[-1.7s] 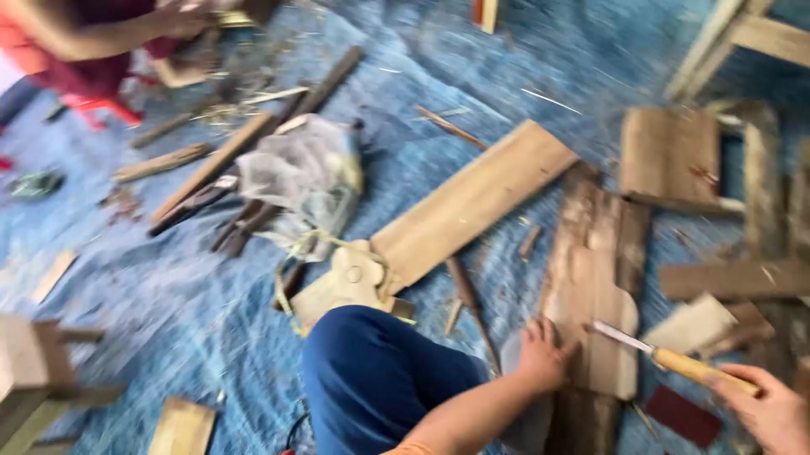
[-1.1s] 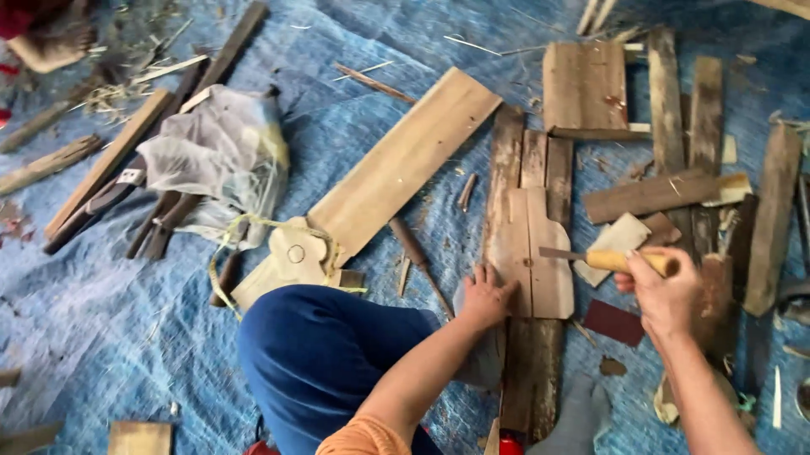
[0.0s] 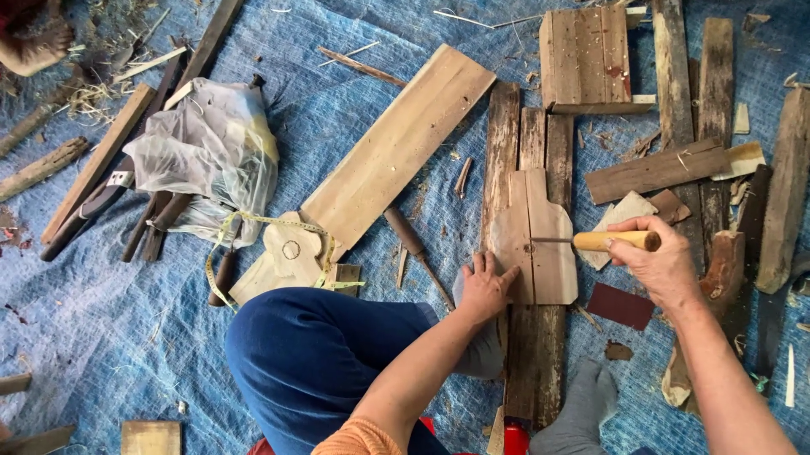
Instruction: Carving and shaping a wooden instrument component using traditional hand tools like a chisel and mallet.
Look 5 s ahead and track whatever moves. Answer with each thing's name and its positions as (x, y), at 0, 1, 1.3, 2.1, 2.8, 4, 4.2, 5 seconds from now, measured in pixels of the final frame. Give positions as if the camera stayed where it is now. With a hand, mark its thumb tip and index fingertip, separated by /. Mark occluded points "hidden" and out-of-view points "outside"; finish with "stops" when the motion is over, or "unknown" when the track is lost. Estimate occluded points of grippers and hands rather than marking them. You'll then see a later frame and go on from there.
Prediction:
chisel with yellow wooden handle: (592, 240) (576, 240) (577, 232) (582, 218) (597, 229) (597, 228) (600, 233) (592, 230)
rough wooden club mallet: (718, 301) (718, 301) (718, 301) (718, 301) (717, 280) (724, 250) outside (700, 269)
left hand: (503, 292)/(516, 265) (504, 264)/(503, 252) (557, 231)/(561, 196) (592, 239)/(598, 218) (598, 250)/(610, 232) (609, 251)/(616, 229) (610, 256)/(616, 234) (601, 252)/(620, 229)
right hand: (614, 247)/(616, 234) (579, 251)/(583, 226) (577, 240)/(584, 218) (686, 267)/(720, 260) (666, 293)/(684, 291) (622, 274)/(656, 271) (653, 262)/(710, 252) (600, 284)/(624, 274)

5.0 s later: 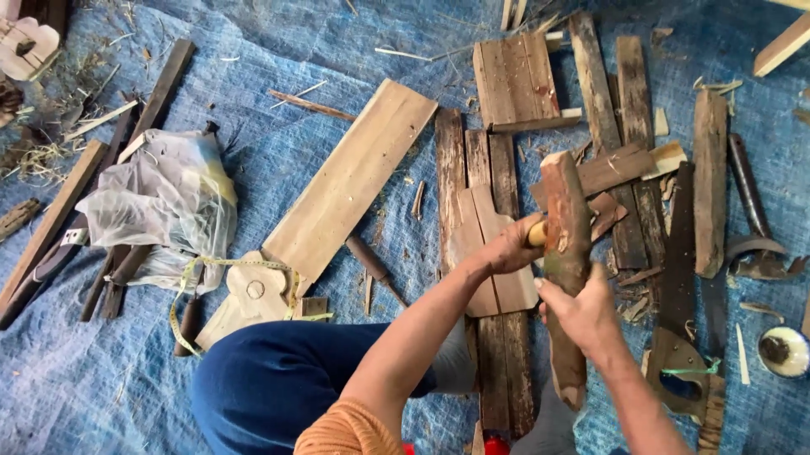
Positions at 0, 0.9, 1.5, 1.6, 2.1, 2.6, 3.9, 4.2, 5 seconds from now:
rough wooden club mallet: (567, 265) (608, 302) (608, 307) (604, 303) (617, 231) (584, 248) (663, 237) (597, 262) (600, 295)
left hand: (548, 255)/(560, 232) (549, 258)/(556, 238) (548, 258)/(552, 236) (548, 257)/(551, 235) (547, 259)/(551, 240) (542, 247)/(543, 225) (549, 255)/(549, 234) (552, 258)/(551, 235) (495, 273)/(492, 250)
right hand: (542, 286)/(564, 274) (590, 317)/(620, 319) (590, 321)/(623, 317) (586, 320)/(624, 315) (572, 261)/(621, 243) (558, 274)/(589, 266) (581, 253)/(580, 270) (568, 272)/(588, 276) (520, 245)/(529, 232)

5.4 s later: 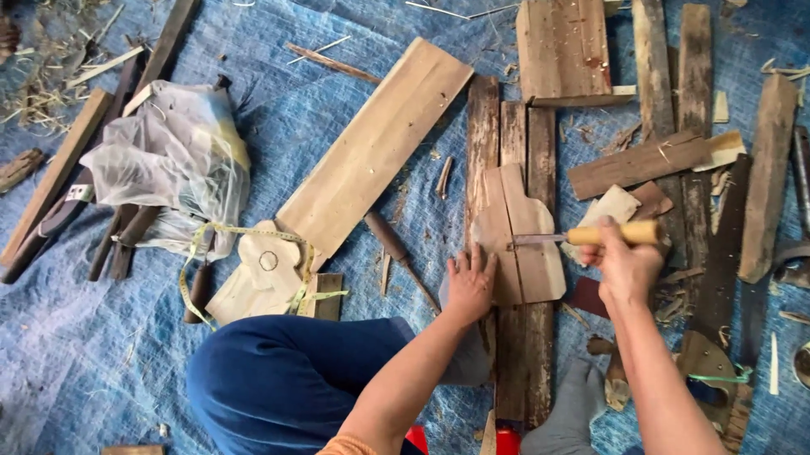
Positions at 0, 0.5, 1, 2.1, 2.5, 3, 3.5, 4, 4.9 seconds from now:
chisel with yellow wooden handle: (582, 236) (579, 260) (574, 263) (565, 261) (567, 257) (581, 274) (577, 286) (575, 284) (574, 270)
rough wooden club mallet: (616, 367) (616, 367) (616, 367) (616, 367) (616, 367) (616, 367) (616, 367) (627, 320) hidden
guitar-shaped wooden piece with center seam: (515, 238) (513, 237) (509, 237) (504, 231) (498, 237) stops
left hand: (487, 284)/(491, 256) (510, 297)/(520, 273) (510, 299)/(522, 274) (507, 298)/(525, 276) (507, 302)/(526, 276) (563, 285)/(604, 239) (575, 292)/(584, 280) (569, 293)/(580, 283) (563, 274)/(578, 270)
right hand: (607, 219)/(612, 229) (592, 261)/(604, 253) (585, 264)/(599, 257) (562, 263)/(583, 252) (562, 258)/(582, 249) (567, 272)/(581, 269) (622, 316)/(645, 302) (612, 323)/(639, 329) (625, 356)/(653, 346)

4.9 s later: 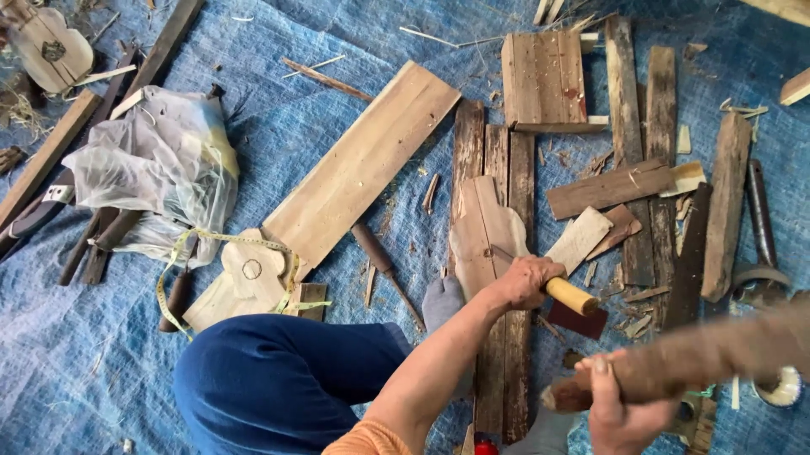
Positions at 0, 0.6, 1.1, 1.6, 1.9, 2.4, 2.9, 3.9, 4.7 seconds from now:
rough wooden club mallet: (690, 358) (656, 353) (684, 382) (688, 367) (590, 324) (576, 325) (593, 330) (605, 332) (599, 338)
left hand: (540, 288)/(554, 284) (537, 285)/(550, 282) (534, 286)/(550, 284) (535, 284)/(551, 280) (531, 284)/(552, 280) (533, 282)/(548, 276) (531, 282)/(549, 278) (535, 289)/(550, 283) (491, 300)/(493, 271)
right hand: (596, 362)/(622, 353) (570, 363)/(591, 357) (586, 368)/(597, 366) (590, 367)/(601, 364) (557, 357)/(569, 361) (544, 358)/(559, 355) (560, 359)/(569, 365) (578, 341)/(611, 318) (568, 265)/(588, 269)

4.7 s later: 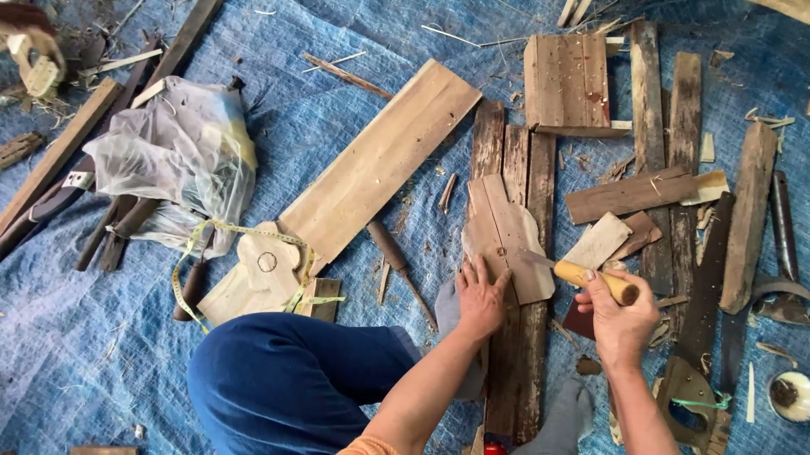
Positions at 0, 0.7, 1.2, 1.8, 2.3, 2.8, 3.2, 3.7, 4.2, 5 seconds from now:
chisel with yellow wooden handle: (570, 272) (568, 285) (564, 285) (556, 283) (545, 282) (546, 282) (548, 284) (553, 281) (546, 283) (562, 293)
left hand: (504, 302)/(507, 272) (511, 301)/(519, 289) (519, 296)/(522, 288) (521, 297)/(520, 291) (520, 294)/(519, 292) (520, 295)/(519, 290) (518, 295)/(518, 288) (520, 296)/(521, 286) (521, 299)/(516, 290) (568, 308)/(570, 294)
right hand: (588, 269)/(608, 273) (578, 304)/(590, 289) (576, 305)/(589, 296) (567, 298)/(580, 294) (550, 299)/(562, 298) (553, 302)/(564, 301) (559, 301)/(570, 300) (563, 299)/(574, 297) (548, 295)/(558, 294) (560, 303)/(574, 290)

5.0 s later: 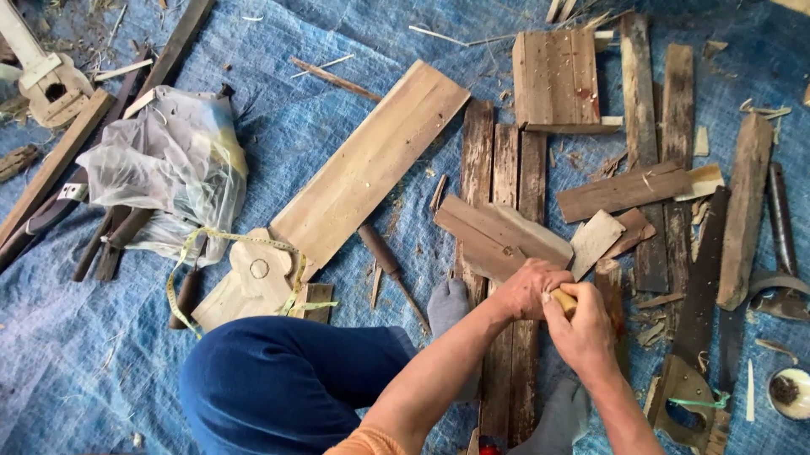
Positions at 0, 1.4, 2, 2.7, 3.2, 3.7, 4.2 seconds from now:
rough wooden club mallet: (614, 335) (610, 336) (611, 328) (626, 316) (611, 332) (684, 360) (661, 326)
right hand: (552, 302)/(566, 289) (592, 359)/(625, 361) (588, 349)/(612, 352) (577, 348)/(603, 342) (576, 356)/(587, 355) (600, 379)/(602, 376) (594, 375)/(617, 362)

